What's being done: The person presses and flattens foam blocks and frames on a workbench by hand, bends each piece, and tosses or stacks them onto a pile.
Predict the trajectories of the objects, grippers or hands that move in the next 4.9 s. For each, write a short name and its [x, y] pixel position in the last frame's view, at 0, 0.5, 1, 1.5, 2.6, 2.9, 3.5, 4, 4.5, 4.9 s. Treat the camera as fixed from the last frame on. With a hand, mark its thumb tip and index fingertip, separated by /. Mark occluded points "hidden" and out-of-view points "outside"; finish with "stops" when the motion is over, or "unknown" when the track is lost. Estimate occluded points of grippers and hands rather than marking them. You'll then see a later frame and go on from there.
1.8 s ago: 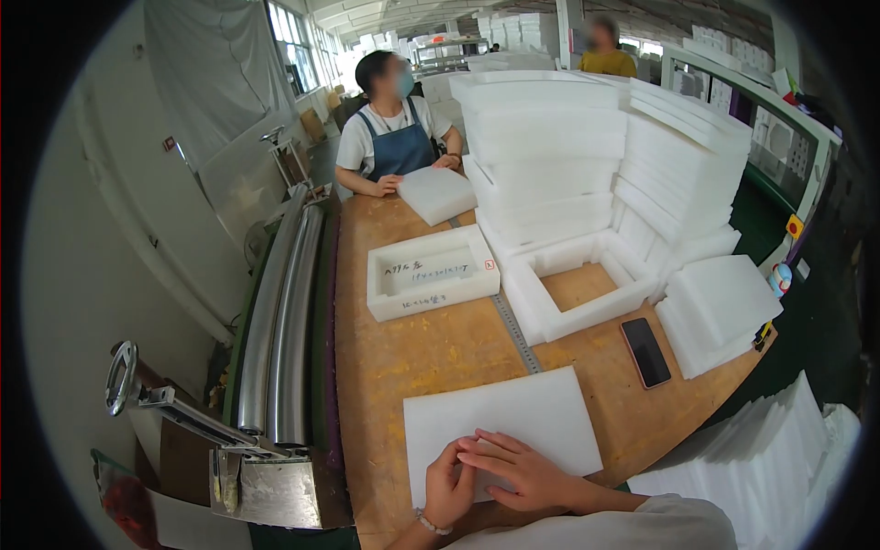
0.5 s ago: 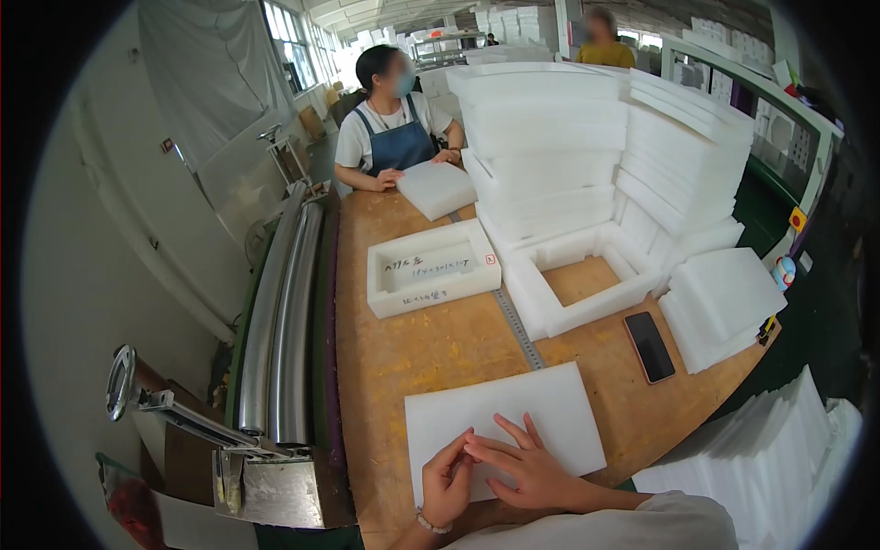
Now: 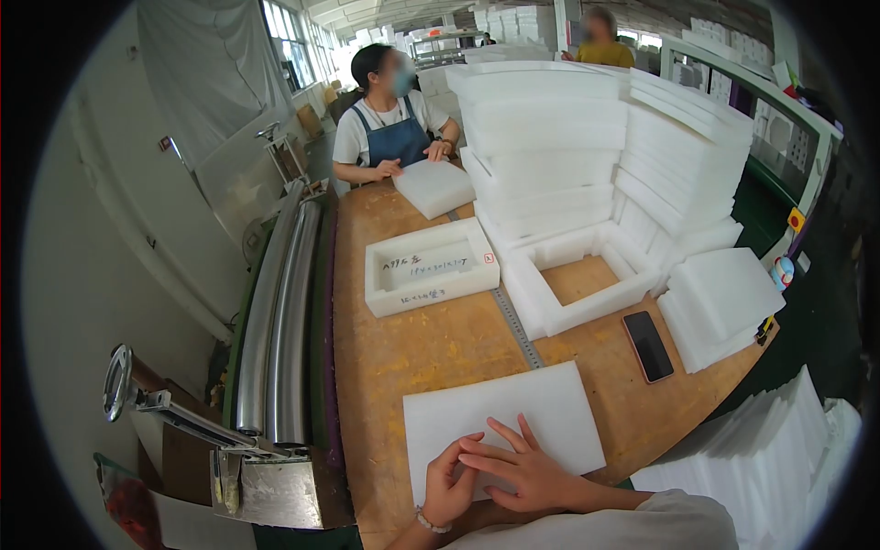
left hand: [475, 466]/[477, 433] [471, 465]/[472, 431] [460, 458]/[466, 449] [460, 457]/[467, 452] [462, 457]/[469, 448] [464, 455]/[471, 445] [464, 458]/[470, 450] [466, 458]/[471, 453] [466, 461]/[471, 455] [457, 456]/[455, 440]

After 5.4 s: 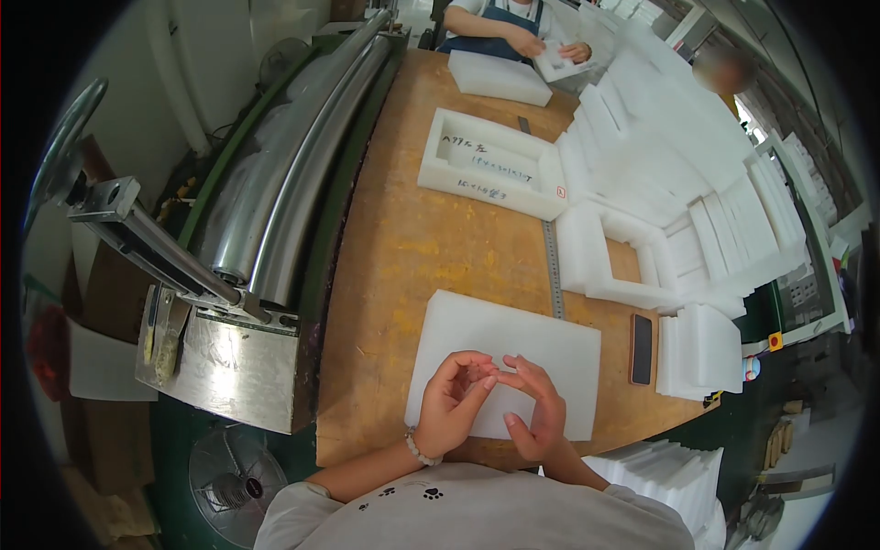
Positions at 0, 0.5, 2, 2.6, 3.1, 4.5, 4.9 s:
white rectangular foam block: [506, 368] [506, 368] [506, 368] [506, 368] [508, 371] [496, 344] [501, 343]
right hand: [507, 415]/[514, 368] [525, 413]/[521, 374] [553, 354]/[554, 323] [553, 354]/[558, 323] [544, 320]/[548, 323] [507, 227]/[521, 193] [470, 310]/[467, 274]

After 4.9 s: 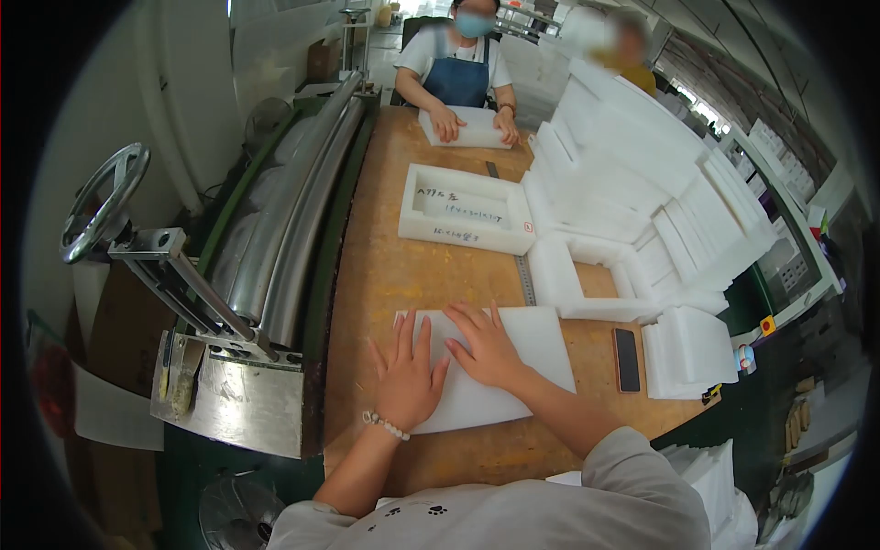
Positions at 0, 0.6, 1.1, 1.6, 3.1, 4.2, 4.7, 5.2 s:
white rectangular foam block: [484, 367] [474, 366] [481, 369] [484, 363] [477, 371] [478, 391] [480, 386] [471, 383]
left hand: [445, 360]/[422, 322] [447, 335]/[424, 299] [431, 353]/[407, 311] [471, 401]/[454, 357] [416, 421]/[407, 380] [434, 379]/[413, 331] [460, 410]/[449, 363] [457, 424]/[444, 381]
right hand: [453, 340]/[447, 309] [463, 307]/[463, 290] [520, 317]/[518, 296] [507, 390]/[511, 351] [566, 391]/[569, 354] [513, 356]/[521, 318] [494, 403]/[499, 361] [528, 394]/[536, 358]

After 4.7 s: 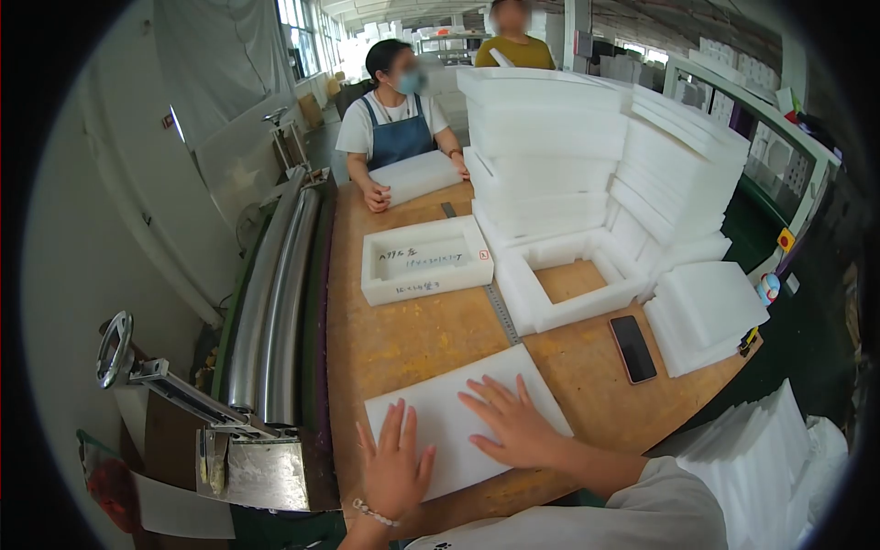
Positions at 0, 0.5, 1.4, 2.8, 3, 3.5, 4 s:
left hand: [439, 451]/[415, 410] [439, 463]/[420, 427] [422, 419]/[402, 384] [442, 366]/[430, 344] [437, 365]/[427, 341] [401, 373]/[396, 356] [384, 378]/[383, 371]
right hand: [470, 437]/[465, 397] [508, 420]/[510, 383] [487, 380]/[482, 355] [442, 359]/[440, 350] [435, 360]/[437, 353] [468, 351]/[463, 340] [492, 345]/[481, 333]

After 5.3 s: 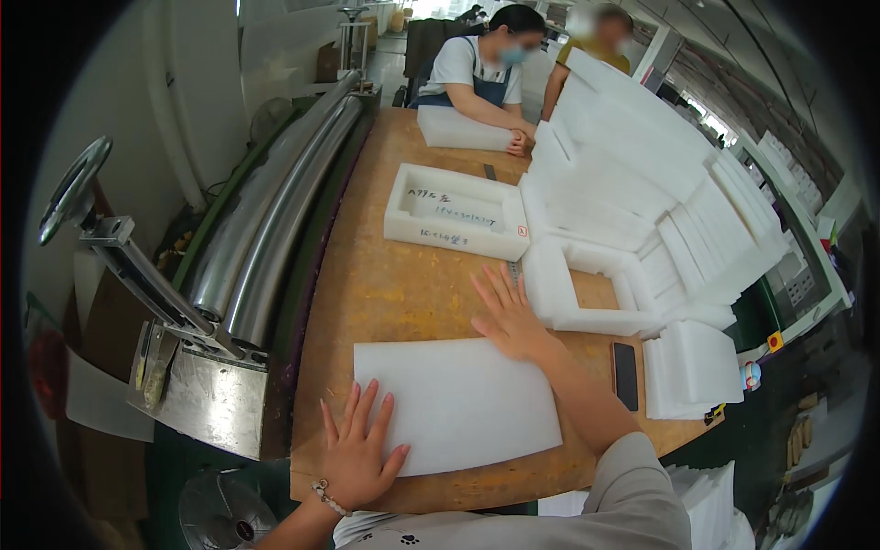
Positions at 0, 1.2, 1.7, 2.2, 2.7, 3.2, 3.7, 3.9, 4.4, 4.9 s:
left hand: [404, 448]/[388, 399] [386, 451]/[369, 409] [386, 459]/[358, 407] [403, 475]/[362, 405] [398, 482]/[362, 412] [428, 420]/[401, 362] [418, 388]/[396, 336] [402, 383]/[377, 333] [386, 390]/[367, 342] [434, 433]/[417, 388]
right hand: [472, 323]/[474, 279] [468, 461]/[461, 417] [497, 373]/[494, 327] [360, 340]/[357, 295] [421, 471]/[404, 426] [510, 405]/[511, 362] [464, 372]/[457, 333] [498, 363]/[496, 327] [523, 360]/[519, 330] [479, 412]/[480, 376]

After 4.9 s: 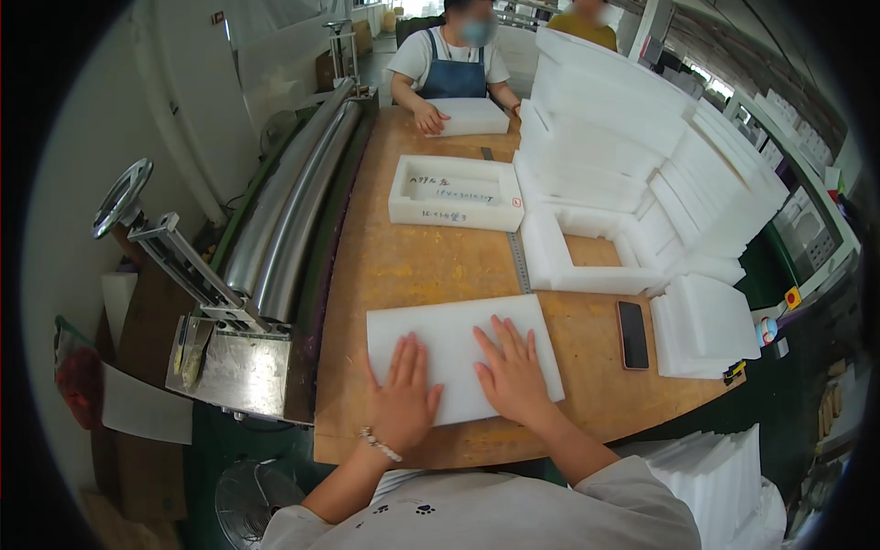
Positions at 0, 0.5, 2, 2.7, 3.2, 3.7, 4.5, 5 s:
white rectangular foam block: [462, 359] [462, 358] [451, 354] [473, 340] [472, 348] [489, 329] [802, 339] [780, 250]
left hand: [438, 386]/[420, 345] [432, 404]/[419, 360] [330, 356]/[345, 317] [333, 348]/[364, 328] [351, 366]/[360, 348] [350, 347]/[369, 324] [454, 327]/[471, 328] [429, 316]/[444, 316]
right hand: [479, 365]/[478, 331] [508, 374]/[520, 335] [614, 310]/[596, 284] [610, 290]/[592, 271] [581, 334]/[567, 321] [598, 395]/[626, 324] [803, 362]/[791, 379] [778, 265]/[778, 287]

